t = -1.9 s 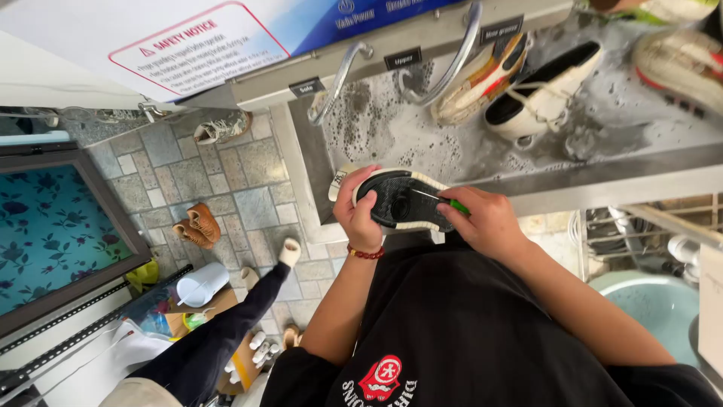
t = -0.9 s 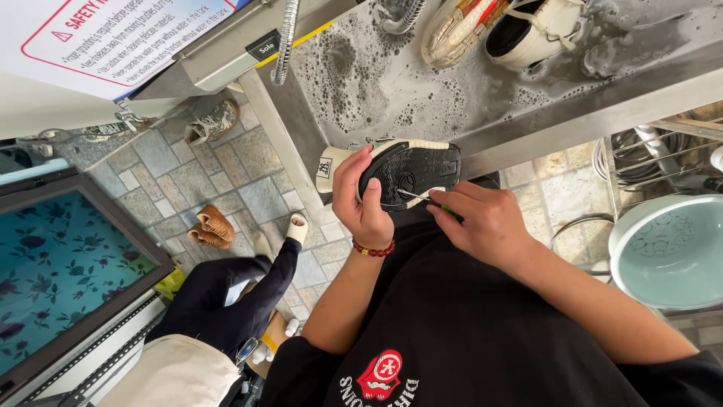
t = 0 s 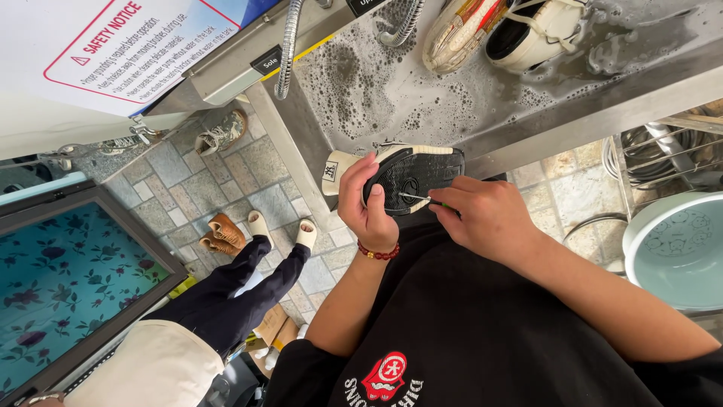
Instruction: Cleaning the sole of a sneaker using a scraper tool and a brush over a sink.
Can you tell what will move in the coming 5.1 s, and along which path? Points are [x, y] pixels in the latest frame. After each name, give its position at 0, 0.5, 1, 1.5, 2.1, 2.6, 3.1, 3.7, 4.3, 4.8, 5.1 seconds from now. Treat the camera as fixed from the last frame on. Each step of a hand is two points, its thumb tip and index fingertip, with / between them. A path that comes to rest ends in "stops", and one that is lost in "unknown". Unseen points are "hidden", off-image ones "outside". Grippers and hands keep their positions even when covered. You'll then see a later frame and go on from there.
green-handled metal scraper pick: [432, 200] [455, 173] [416, 205] [418, 203] [412, 206] [408, 210] [422, 191] [404, 199] stops
left hand: [375, 185]/[374, 164] [372, 183]/[372, 164] [355, 186]/[367, 163] [358, 186]/[371, 165] [348, 182]/[362, 160] [348, 185]/[361, 163] [339, 183]/[350, 161] [343, 190]/[355, 171] [352, 190]/[364, 174] [348, 190]/[358, 174] [348, 194]/[358, 178]
right hand: [435, 210]/[432, 197] [459, 185]/[458, 169] [420, 218]/[418, 200] [427, 207]/[427, 199] [417, 218]/[413, 202] [413, 225]/[411, 208] [430, 203]/[429, 191] [406, 211]/[405, 198] [415, 200]/[413, 194] [409, 209]/[408, 196] [410, 206]/[407, 193]

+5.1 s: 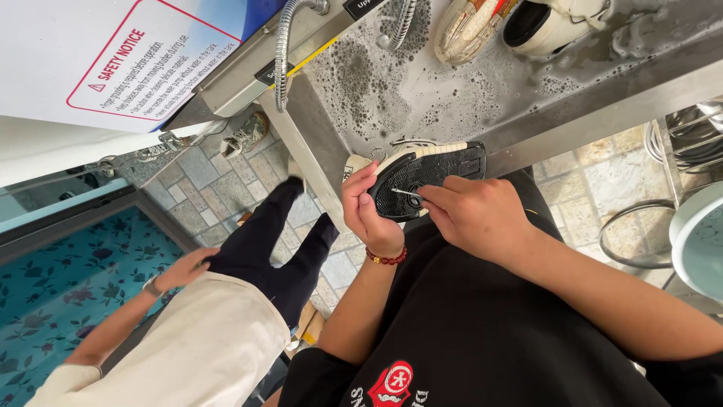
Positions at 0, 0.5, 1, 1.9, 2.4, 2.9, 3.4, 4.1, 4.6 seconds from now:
white sneaker with black sole: [420, 174] [425, 175] [427, 177] [428, 176] [430, 170] [431, 146] [442, 133] [398, 141] [383, 157]
green-handled metal scraper pick: [421, 197] [454, 184] [429, 198] [433, 194] [480, 154] [520, 119] [508, 88] [432, 114] [416, 130]
left hand: [364, 195]/[374, 178] [366, 191]/[372, 177] [371, 190]/[373, 179] [373, 191]/[376, 181] [395, 185]/[378, 171] [358, 173]/[366, 152] [437, 189]/[407, 130] [427, 171]/[367, 136] [380, 181]/[358, 160]
right hand: [426, 206]/[423, 193] [453, 193]/[456, 180] [431, 209]/[429, 196] [438, 204]/[435, 193] [489, 118]/[496, 125] [539, 73]/[524, 97] [533, 34]/[513, 63] [430, 77]/[425, 104] [406, 100]/[406, 123]

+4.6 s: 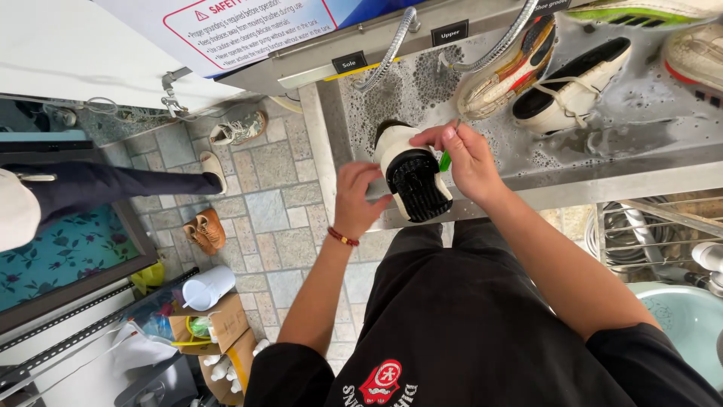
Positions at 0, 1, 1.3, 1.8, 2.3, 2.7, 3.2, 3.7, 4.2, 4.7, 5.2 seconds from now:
white sneaker with black sole: [412, 172] [388, 192] [394, 202] [404, 205] [409, 201] [400, 195] [391, 188] [393, 205] [393, 196] [426, 188] [448, 171]
green-handled metal scraper pick: [447, 156] [463, 179] [430, 216] [431, 219] [429, 212] [446, 184] [483, 131] [432, 231] [416, 242] [436, 219] [455, 201]
left hand: [388, 197]/[379, 172] [377, 222]/[364, 168] [385, 232]/[374, 180] [397, 236]/[386, 189] [402, 234]/[389, 181] [396, 226]/[370, 178] [378, 227]/[343, 173] [383, 242]/[348, 193] [388, 235]/[354, 182] [413, 226]/[395, 162] [431, 211]/[399, 147]
right hand: [448, 128]/[439, 148] [456, 191]/[462, 169] [428, 225]/[427, 215] [433, 227]/[428, 216] [430, 219]/[428, 212] [445, 196]/[429, 165] [493, 150]/[480, 104] [437, 241]/[434, 219] [420, 254]/[413, 235] [441, 236]/[432, 213] [445, 217]/[443, 198]

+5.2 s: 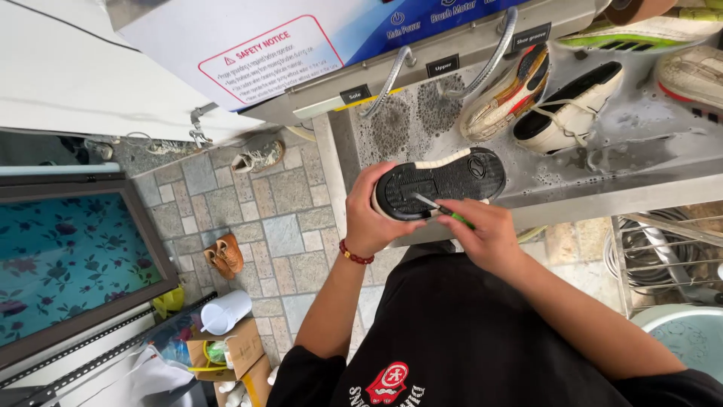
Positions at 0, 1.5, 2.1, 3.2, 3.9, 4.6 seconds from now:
white sneaker with black sole: [437, 183] [434, 187] [426, 201] [427, 210] stops
left hand: [425, 221]/[392, 164] [424, 228]/[398, 173] [419, 237]/[408, 183] [420, 249]/[416, 194] [418, 242]/[412, 188] [412, 245]/[405, 192]
right hand: [437, 226]/[434, 208] [444, 216]/[444, 196] [446, 214]/[442, 198] [453, 214]/[450, 204] [442, 220]/[442, 209] [440, 216]/[440, 207]

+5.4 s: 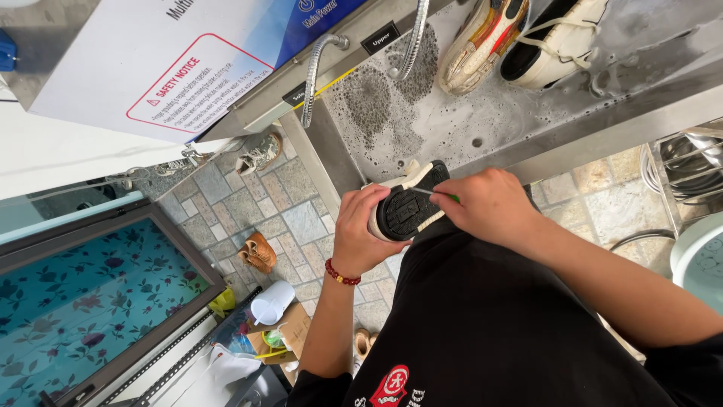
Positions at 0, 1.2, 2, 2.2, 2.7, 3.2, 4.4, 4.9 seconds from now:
white sneaker with black sole: [409, 201] [401, 204] [403, 203] [404, 203] [402, 202] [402, 203] [395, 193] [415, 192]
green-handled metal scraper pick: [438, 194] [416, 210] [423, 204] [420, 203] [426, 199] [420, 205] [503, 107] [467, 180]
left hand: [407, 241]/[388, 192] [399, 244]/[377, 204] [399, 244]/[377, 202] [399, 243]/[379, 202] [399, 240]/[378, 201] [399, 243]/[379, 202] [403, 229]/[362, 194] [418, 233]/[384, 190]
right hand: [436, 198]/[439, 195] [417, 214]/[419, 208] [425, 205]/[433, 206] [419, 206]/[427, 207] [422, 204]/[433, 204] [419, 206]/[429, 208] [512, 111]/[504, 103] [474, 191]/[470, 177]

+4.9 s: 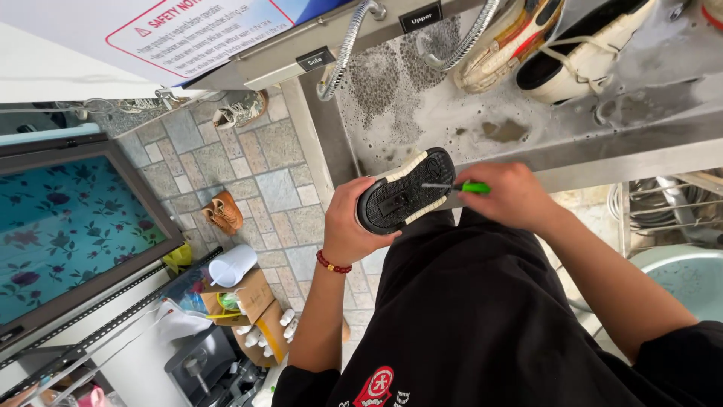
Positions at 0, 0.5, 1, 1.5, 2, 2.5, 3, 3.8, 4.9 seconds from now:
white sneaker with black sole: [404, 190] [408, 192] [411, 192] [410, 192] [410, 193] [410, 195] [400, 192] [355, 226] [373, 203]
green-handled metal scraper pick: [458, 187] [449, 204] [449, 206] [456, 177] [445, 210] [443, 206] [452, 197] [419, 259] [453, 196]
left hand: [399, 231]/[373, 182] [401, 230]/[379, 182] [401, 230]/[380, 183] [401, 233]/[378, 189] [398, 235]/[376, 189] [401, 237]/[379, 192] [391, 234]/[359, 189] [358, 274]/[292, 275] [390, 250]/[328, 255]
right hand: [462, 199]/[461, 184] [453, 214]/[451, 202] [452, 217]/[450, 206] [451, 181]/[455, 172] [447, 219]/[447, 208] [443, 215]/[443, 205] [451, 206]/[453, 193] [425, 276]/[425, 258] [452, 211]/[447, 189]

